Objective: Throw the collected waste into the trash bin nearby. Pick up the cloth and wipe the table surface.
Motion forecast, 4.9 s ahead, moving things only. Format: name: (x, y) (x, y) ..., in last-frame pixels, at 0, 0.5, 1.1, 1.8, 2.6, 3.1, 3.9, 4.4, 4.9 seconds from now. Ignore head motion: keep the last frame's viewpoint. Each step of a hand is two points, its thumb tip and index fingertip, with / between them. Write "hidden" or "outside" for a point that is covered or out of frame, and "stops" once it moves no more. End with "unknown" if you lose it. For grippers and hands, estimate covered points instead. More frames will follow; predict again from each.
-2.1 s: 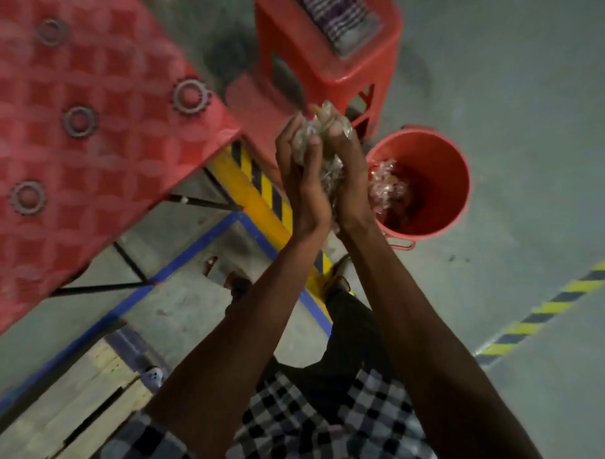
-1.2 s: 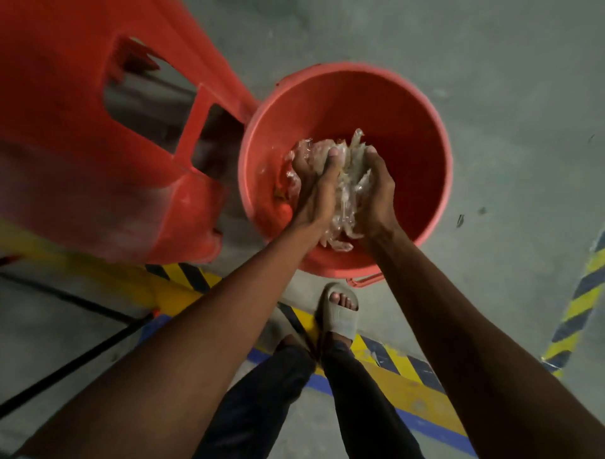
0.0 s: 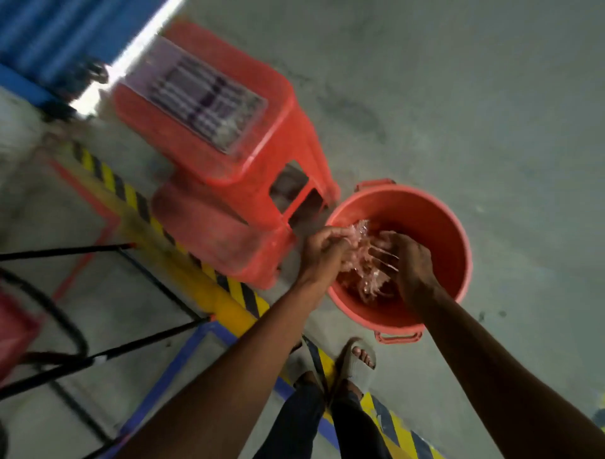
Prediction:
folded purple checkered cloth: (206, 102) (206, 102) (204, 96) (188, 68) outside outside outside outside outside
left hand: (345, 246)/(354, 238) (190, 141)/(194, 127) (162, 83)/(145, 72) (161, 47)/(145, 30) outside outside outside outside outside
right hand: (389, 240)/(377, 236) (244, 124)/(225, 122) (201, 112)/(194, 111) (160, 79)/(190, 60) outside outside outside outside outside

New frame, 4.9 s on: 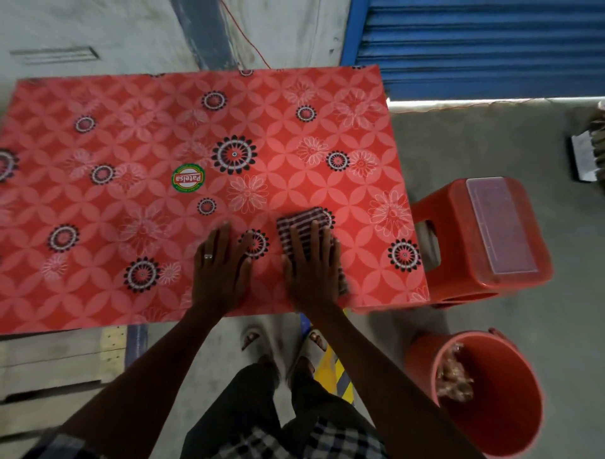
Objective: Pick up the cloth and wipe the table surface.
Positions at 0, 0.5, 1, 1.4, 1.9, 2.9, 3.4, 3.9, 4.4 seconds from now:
folded purple checkered cloth: (312, 251) (388, 212) (279, 193) (302, 185) (370, 172) (313, 148) (365, 140) (275, 129) (329, 118)
left hand: (244, 260)/(241, 234) (237, 244)/(232, 217) (226, 226)/(219, 203) (226, 228)/(220, 203) (226, 227)/(217, 202) (208, 204)/(204, 182) stops
right hand: (288, 256)/(298, 230) (369, 208)/(384, 190) (257, 200)/(269, 175) (282, 184)/(294, 161) (350, 167)/(372, 150) (293, 149)/(309, 129) (343, 136)/(366, 120) (252, 130)/(269, 108) (310, 114)/(328, 105)

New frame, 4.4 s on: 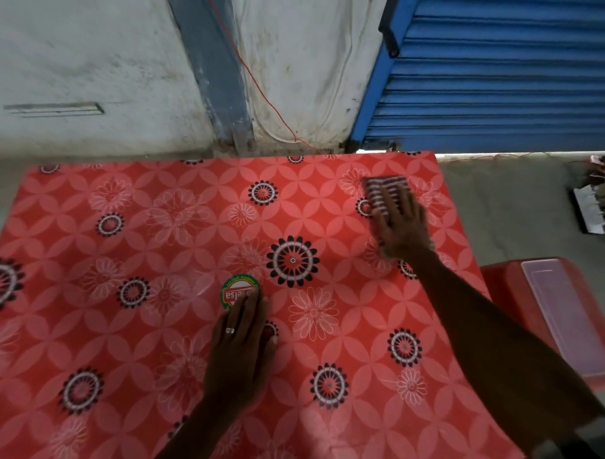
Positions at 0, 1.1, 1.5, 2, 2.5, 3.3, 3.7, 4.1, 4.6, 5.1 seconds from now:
folded purple checkered cloth: (395, 214) (301, 200) (397, 184) (293, 182) (282, 188) (236, 229) (281, 242) (314, 270) (233, 322) (347, 325)
left hand: (269, 338)/(263, 300) (236, 255)/(229, 231) (226, 251)/(222, 227) (205, 244)/(199, 220) (194, 249)/(186, 221) (179, 251)/(176, 226) (176, 273)/(171, 246) (163, 311)/(161, 287) (149, 345)/(142, 313) (152, 347)/(144, 314)
right hand: (377, 213)/(389, 196) (280, 205)/(289, 179) (377, 184)/(395, 168) (271, 179)/(292, 160) (259, 188)/(275, 165) (209, 235)/(222, 208) (258, 242)/(275, 216) (289, 265)/(312, 240) (205, 332)/(218, 295) (322, 321)/(346, 293)

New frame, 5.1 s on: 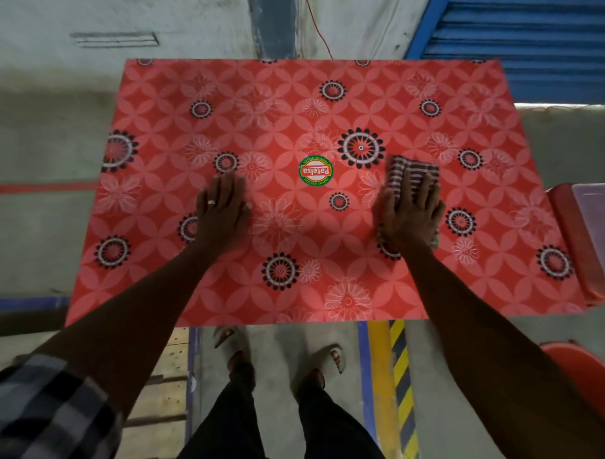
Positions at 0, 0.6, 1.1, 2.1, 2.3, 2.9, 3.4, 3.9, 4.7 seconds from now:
folded purple checkered cloth: (411, 199) (295, 229) (394, 253) (367, 276) (352, 268) (236, 233) (269, 199) (207, 162) (199, 129)
left hand: (244, 207)/(236, 182) (242, 209)/(242, 185) (237, 215)/(237, 187) (211, 224)/(216, 198) (184, 218)/(185, 193) (168, 215)/(167, 189) (169, 214)/(165, 188) (167, 214)/(162, 187) (151, 174)/(145, 150)
right hand: (390, 193)/(412, 173) (272, 233)/(286, 204) (371, 251)/(396, 232) (343, 275)/(371, 250) (324, 262)/(357, 244) (214, 240)/(229, 210) (247, 192)/(274, 173) (186, 168)/(195, 146) (175, 128)/(190, 108)

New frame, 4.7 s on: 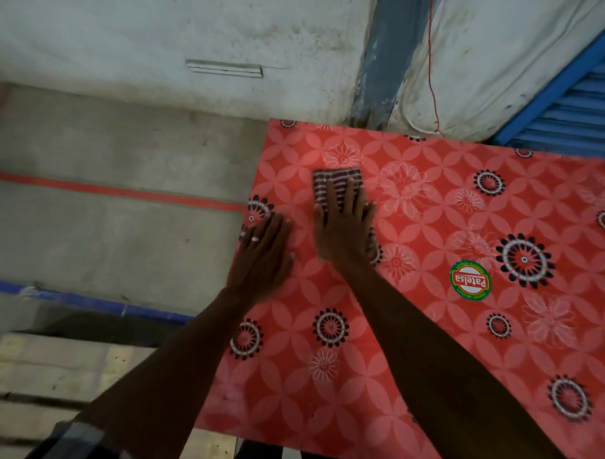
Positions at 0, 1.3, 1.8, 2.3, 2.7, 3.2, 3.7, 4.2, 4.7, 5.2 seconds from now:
folded purple checkered cloth: (341, 208) (339, 156) (283, 170) (342, 193) (303, 210) (307, 230) (301, 267) (330, 317) (260, 372) (301, 389)
left hand: (287, 251)/(283, 222) (269, 249)/(268, 219) (264, 270)/(262, 238) (268, 291)/(263, 256) (265, 303)/(259, 268) (254, 315)/(248, 279) (219, 324)/(225, 296) (231, 387)/(227, 347) (196, 419)/(204, 385) (239, 417)/(241, 380)
right hand: (319, 206)/(334, 183) (320, 153)/(336, 133) (259, 172)/(274, 149) (319, 189)/(343, 169) (279, 206)/(300, 185) (281, 228)/(305, 205) (274, 266)/(300, 240) (304, 316)/(329, 286) (229, 382)/(252, 340) (271, 402)/(292, 360)

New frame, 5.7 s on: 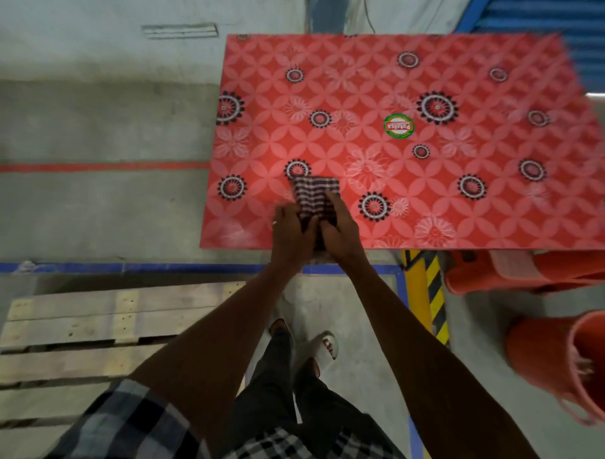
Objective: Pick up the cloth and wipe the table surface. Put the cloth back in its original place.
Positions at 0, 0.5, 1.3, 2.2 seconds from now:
folded purple checkered cloth: (318, 210) (425, 219) outside outside
left hand: (312, 215)/(301, 214) (426, 218)/(430, 204) outside outside
right hand: (324, 222)/(329, 195) (438, 217)/(419, 217) outside outside

